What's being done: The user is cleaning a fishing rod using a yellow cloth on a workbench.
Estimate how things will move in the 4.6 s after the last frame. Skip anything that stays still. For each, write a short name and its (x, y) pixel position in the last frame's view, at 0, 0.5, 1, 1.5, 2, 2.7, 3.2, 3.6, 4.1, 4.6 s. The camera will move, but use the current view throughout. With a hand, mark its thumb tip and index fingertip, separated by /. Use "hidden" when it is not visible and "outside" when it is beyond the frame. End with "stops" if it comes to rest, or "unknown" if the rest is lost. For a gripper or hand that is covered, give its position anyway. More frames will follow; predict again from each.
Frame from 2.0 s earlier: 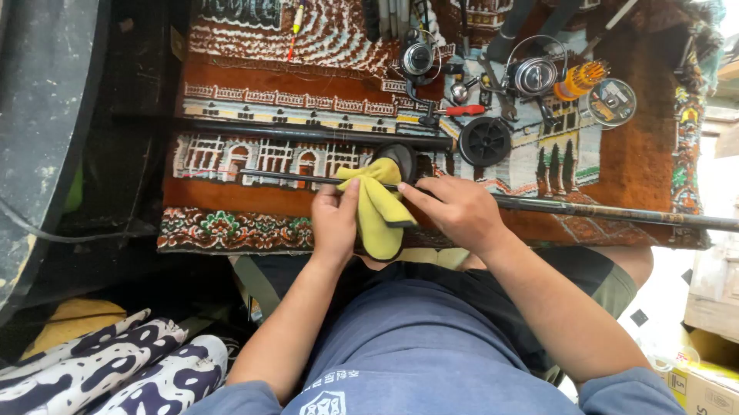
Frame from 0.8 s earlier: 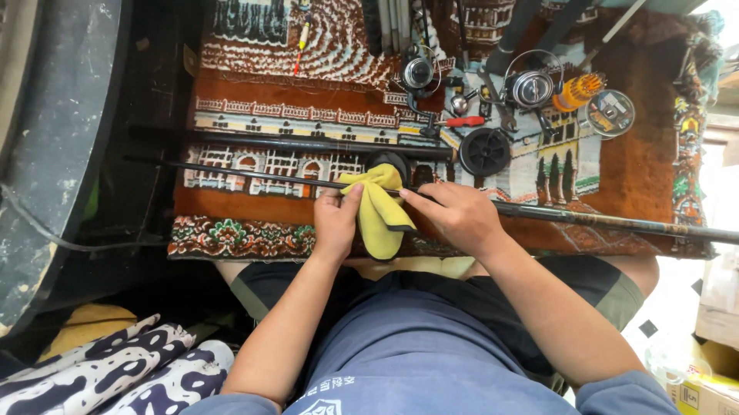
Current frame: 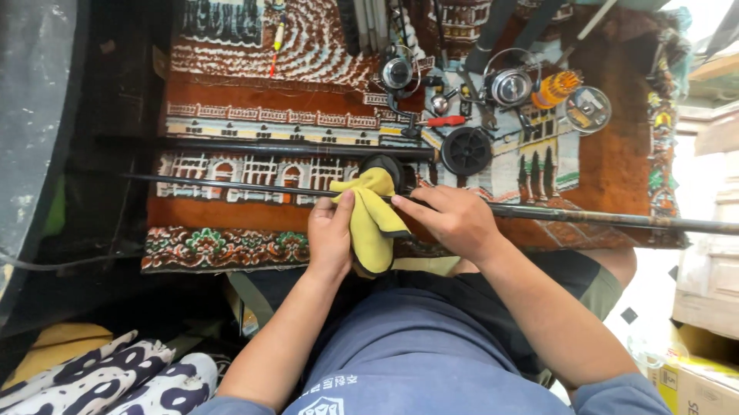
yellow cleaning cloth: (372, 217) (382, 218) (390, 219) (369, 216) (386, 219) (371, 215) (381, 219) (375, 217) (381, 217) (382, 220)
dark telescopic fishing rod with worn handle: (501, 210) (497, 212) (496, 211) (499, 208) (495, 211) (497, 209) (489, 211) (490, 211) (488, 211) (485, 216)
left hand: (351, 191)/(351, 193) (363, 192)/(364, 196) (375, 197)/(377, 199) (350, 184)/(349, 188) (377, 192)/(374, 195) (353, 188)/(353, 192) (369, 194)/(365, 196) (359, 189)/(359, 187) (368, 193)/(367, 195) (370, 197)/(370, 196)
right hand: (416, 207)/(397, 199) (419, 211)/(401, 198) (411, 210)/(400, 205) (415, 201)/(399, 194) (408, 208)/(398, 202) (414, 203)/(398, 195) (406, 209)/(393, 202) (408, 205)/(392, 196) (404, 207)/(390, 198) (399, 212)/(389, 207)

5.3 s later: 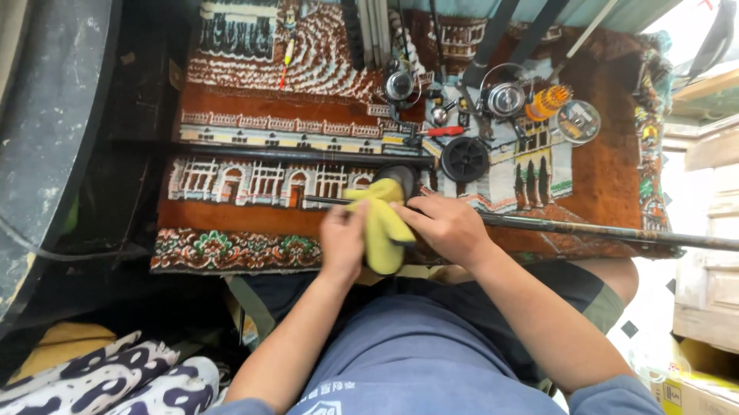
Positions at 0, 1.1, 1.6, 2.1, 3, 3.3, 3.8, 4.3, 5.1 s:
yellow cleaning cloth: (382, 222) (361, 216) (382, 220) (394, 228) (388, 226) (376, 223) (393, 226) (373, 221) (379, 221)
left hand: (367, 200)/(364, 197) (335, 190)/(339, 189) (366, 202)/(365, 199) (382, 208)/(381, 206) (373, 206)/(370, 202) (360, 195)/(361, 196) (381, 204)/(377, 199) (353, 194)/(351, 188) (362, 196)/(360, 191)

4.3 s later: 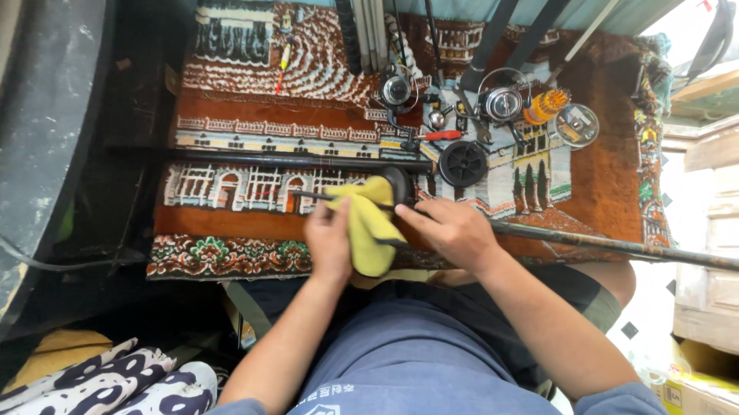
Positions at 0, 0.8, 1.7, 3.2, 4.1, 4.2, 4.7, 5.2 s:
yellow cleaning cloth: (369, 225) (375, 224) (333, 213) (392, 224) (391, 230) (371, 228) (358, 224) (390, 232)
left hand: (349, 198)/(347, 192) (358, 199)/(356, 195) (305, 189)/(307, 187) (378, 205)/(376, 204) (385, 211)/(381, 208) (354, 202)/(352, 198) (333, 195)/(335, 194) (376, 216)/(372, 211)

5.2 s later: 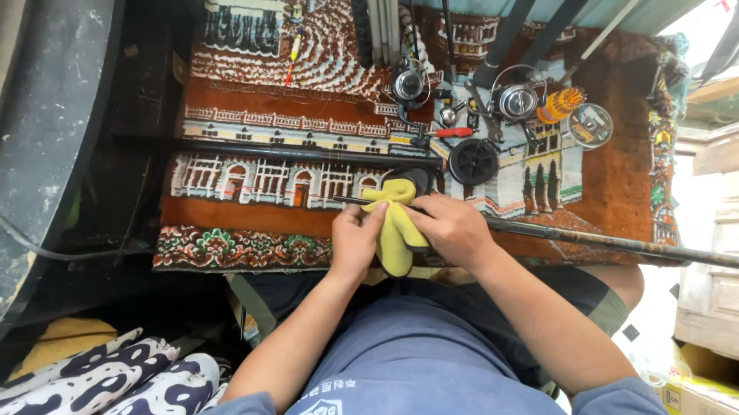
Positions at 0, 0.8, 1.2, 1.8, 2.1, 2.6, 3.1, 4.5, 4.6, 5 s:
yellow cleaning cloth: (395, 224) (396, 221) (400, 221) (363, 214) (373, 216) (366, 214) (369, 215) (353, 218) (383, 224) (383, 224)
left hand: (382, 207)/(378, 202) (386, 205)/(382, 197) (395, 209)/(389, 199) (337, 192)/(339, 190) (352, 194)/(352, 192) (346, 187)/(346, 187) (345, 193)/(350, 193) (331, 193)/(334, 192) (367, 204)/(367, 199) (368, 204)/(368, 200)

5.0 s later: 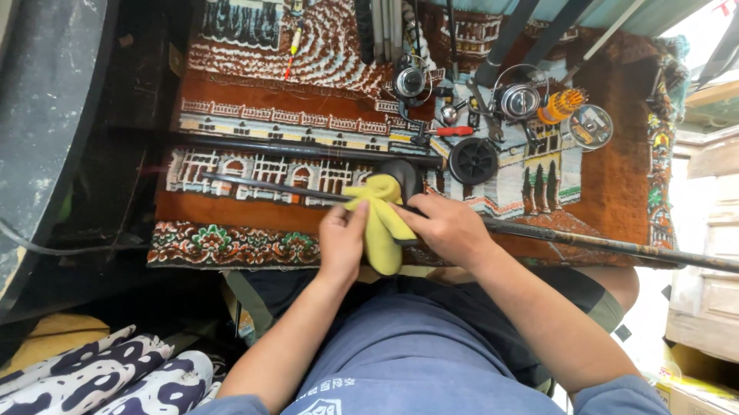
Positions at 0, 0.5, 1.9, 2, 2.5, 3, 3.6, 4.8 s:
yellow cleaning cloth: (382, 220) (374, 219) (367, 216) (381, 217) (387, 220) (386, 220) (331, 209) (380, 221)
left hand: (367, 200)/(366, 197) (355, 194)/(353, 192) (345, 191)/(347, 188) (365, 195)/(365, 191) (376, 207)/(372, 191) (378, 202)/(373, 197) (302, 182)/(303, 182) (368, 200)/(366, 200)
right hand: (410, 217)/(396, 211) (416, 214)/(398, 206) (411, 213)/(393, 206) (408, 217)/(396, 210) (407, 208)/(388, 200) (397, 210)/(387, 203) (410, 212)/(393, 204) (406, 219)/(393, 214)

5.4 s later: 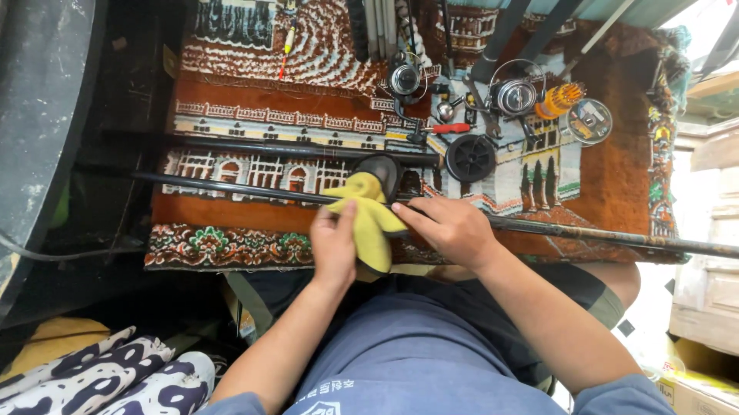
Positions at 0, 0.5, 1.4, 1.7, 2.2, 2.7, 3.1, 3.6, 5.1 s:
yellow cleaning cloth: (369, 219) (382, 223) (378, 226) (392, 225) (385, 227) (369, 224) (374, 225) (379, 227) (354, 214)
left hand: (352, 201)/(352, 200) (367, 204)/(366, 203) (367, 205)/(363, 202) (381, 207)/(377, 205) (377, 209)/(373, 204) (353, 199)/(350, 197) (360, 198)/(357, 198) (365, 205)/(361, 205) (331, 190)/(332, 192)

